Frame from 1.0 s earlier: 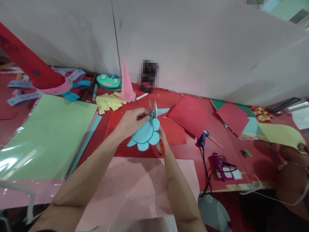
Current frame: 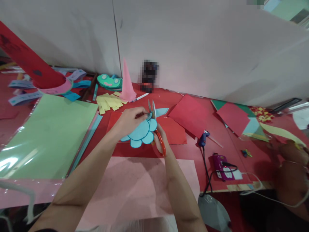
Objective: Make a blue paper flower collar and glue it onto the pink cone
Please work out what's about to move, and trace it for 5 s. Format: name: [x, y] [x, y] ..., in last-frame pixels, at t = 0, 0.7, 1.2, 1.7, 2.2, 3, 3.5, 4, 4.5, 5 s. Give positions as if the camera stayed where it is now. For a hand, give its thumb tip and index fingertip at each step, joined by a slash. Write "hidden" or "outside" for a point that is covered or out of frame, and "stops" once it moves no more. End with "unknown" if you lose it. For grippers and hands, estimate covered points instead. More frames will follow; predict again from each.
blue paper flower: [141, 131] [140, 132] [140, 132] [137, 132] [135, 133] [135, 133] [141, 129] [141, 126] [147, 107] [160, 111]
scissors with red and yellow handles: [156, 128] [156, 128] [156, 128] [155, 129] [154, 130] [154, 130] [159, 125] [162, 127] [168, 123] [173, 124]
blue paper offcut with scalloped edge: [161, 111] [160, 112] [161, 112] [159, 113] [158, 113] [149, 110] [145, 130] stops
left hand: [147, 115]/[148, 118] [146, 115]/[147, 117] [146, 116]/[148, 118] [146, 116]/[147, 118] [142, 118]/[146, 118] [142, 118]/[145, 119] [145, 114]/[146, 116] [144, 116]/[150, 115] [142, 106]/[142, 103] [153, 119]/[155, 104]
right hand: [151, 129]/[148, 126] [150, 131]/[147, 126] [148, 131]/[147, 123] [149, 132]/[147, 127] [148, 132]/[147, 129] [148, 132]/[148, 131] [153, 127]/[153, 124] [153, 128]/[154, 122] [160, 124]/[161, 121] [165, 122]/[166, 119]

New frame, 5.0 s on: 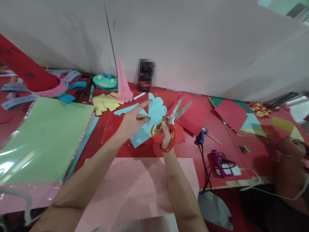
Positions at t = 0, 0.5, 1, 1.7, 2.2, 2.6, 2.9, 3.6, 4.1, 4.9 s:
blue paper flower: [156, 110] [156, 114] [151, 120] [138, 106] [139, 106] [133, 106] [129, 103] [132, 94] [134, 95] [134, 95]
scissors with red and yellow handles: [170, 122] [170, 123] [170, 123] [161, 124] [158, 124] [156, 125] [155, 125] [153, 126] stops
left hand: [149, 118]/[151, 103] [152, 120]/[151, 119] [150, 128]/[150, 130] [148, 110]/[151, 114] [148, 111]/[150, 116] [148, 109]/[147, 111] [143, 108]/[143, 108] [143, 108]/[143, 109] [144, 110]/[144, 109] [145, 111]/[144, 111]
right hand: [162, 121]/[163, 118] [160, 124]/[164, 118] [160, 125]/[163, 118] [156, 123]/[153, 121] [153, 124]/[150, 122] [149, 126]/[147, 123] [149, 126]/[146, 123] [147, 128]/[145, 124] stops

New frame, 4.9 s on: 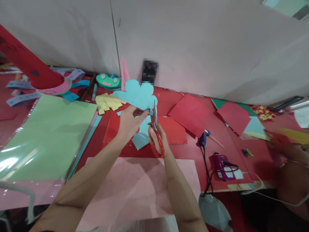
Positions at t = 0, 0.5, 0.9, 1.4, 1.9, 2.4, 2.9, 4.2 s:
blue paper flower: [138, 95] [138, 95] [138, 95] [130, 91] [130, 96] [128, 95] [138, 99] [146, 108]
scissors with red and yellow handles: [155, 128] [155, 127] [156, 128] [157, 126] [171, 122] [168, 121] [163, 122] [171, 127]
left hand: [148, 111]/[147, 112] [148, 111]/[147, 112] [148, 111]/[147, 111] [143, 103]/[140, 107] [142, 106]/[138, 109] [134, 103]/[136, 110] [141, 106]/[139, 112] [148, 114]/[142, 118]
right hand: [149, 128]/[148, 125] [150, 128]/[148, 126] [150, 128]/[148, 126] [152, 127]/[151, 125] [167, 125]/[175, 119] [168, 123]/[171, 118] [169, 117]/[168, 115] [155, 113]/[155, 115]

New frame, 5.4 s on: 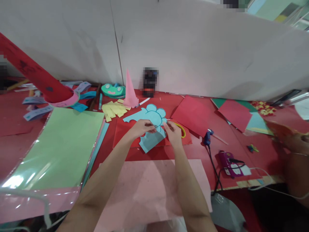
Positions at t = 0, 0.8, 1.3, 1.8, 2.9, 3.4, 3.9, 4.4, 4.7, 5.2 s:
left hand: [158, 127]/[155, 129] [150, 116]/[150, 117] [149, 115]/[150, 117] [149, 115]/[149, 115] [147, 121]/[152, 114] [151, 121]/[148, 109] [155, 125]/[150, 123] [153, 120]/[147, 119] [150, 115]/[146, 116] [151, 117]/[148, 118]
right hand: [163, 122]/[162, 123] [169, 120]/[168, 126] [168, 120]/[168, 127] [167, 120]/[166, 127] [168, 121]/[168, 121] [168, 121]/[171, 116] [164, 122]/[164, 121] [164, 122]/[163, 120] [167, 122]/[165, 121] [166, 121]/[165, 123]

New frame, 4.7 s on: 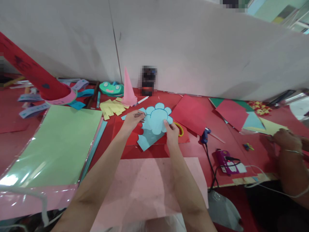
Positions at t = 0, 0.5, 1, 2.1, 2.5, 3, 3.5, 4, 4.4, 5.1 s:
blue paper flower: [158, 119] [158, 118] [157, 115] [157, 121] [159, 118] [159, 117] [156, 118] [159, 117] [149, 120] [147, 122]
left hand: [148, 114]/[144, 115] [149, 115]/[146, 117] [150, 114]/[145, 118] [155, 123]/[152, 121] [158, 122]/[155, 120] [160, 120]/[158, 122] [160, 118]/[159, 129] [151, 112]/[156, 126] [134, 107]/[136, 106] [131, 91]/[126, 88]
right hand: [165, 120]/[164, 119] [164, 120]/[163, 122] [166, 120]/[167, 127] [161, 121]/[169, 113] [164, 120]/[173, 113] [167, 120]/[159, 120] [164, 121]/[157, 128] [172, 120]/[165, 120] [162, 122]/[156, 122] [159, 120]/[152, 122]

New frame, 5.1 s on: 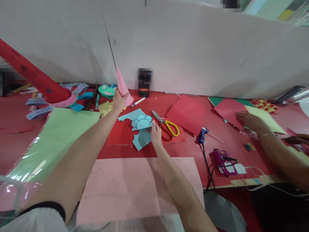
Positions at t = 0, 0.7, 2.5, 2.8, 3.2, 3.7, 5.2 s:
blue paper flower: [142, 122] [149, 128] [139, 128] [139, 127] [140, 127] [140, 128] [140, 130]
pink paper cone: [124, 90] [137, 122] [140, 130] stops
left hand: [128, 93]/[123, 90] [141, 127]/[137, 115] [131, 132]/[135, 124] [129, 128]/[129, 126] [131, 129]/[133, 127] [133, 131]/[131, 126] [130, 129]/[129, 129]
right hand: [153, 120]/[148, 122] [151, 129]/[149, 122] [149, 130]/[147, 129] stops

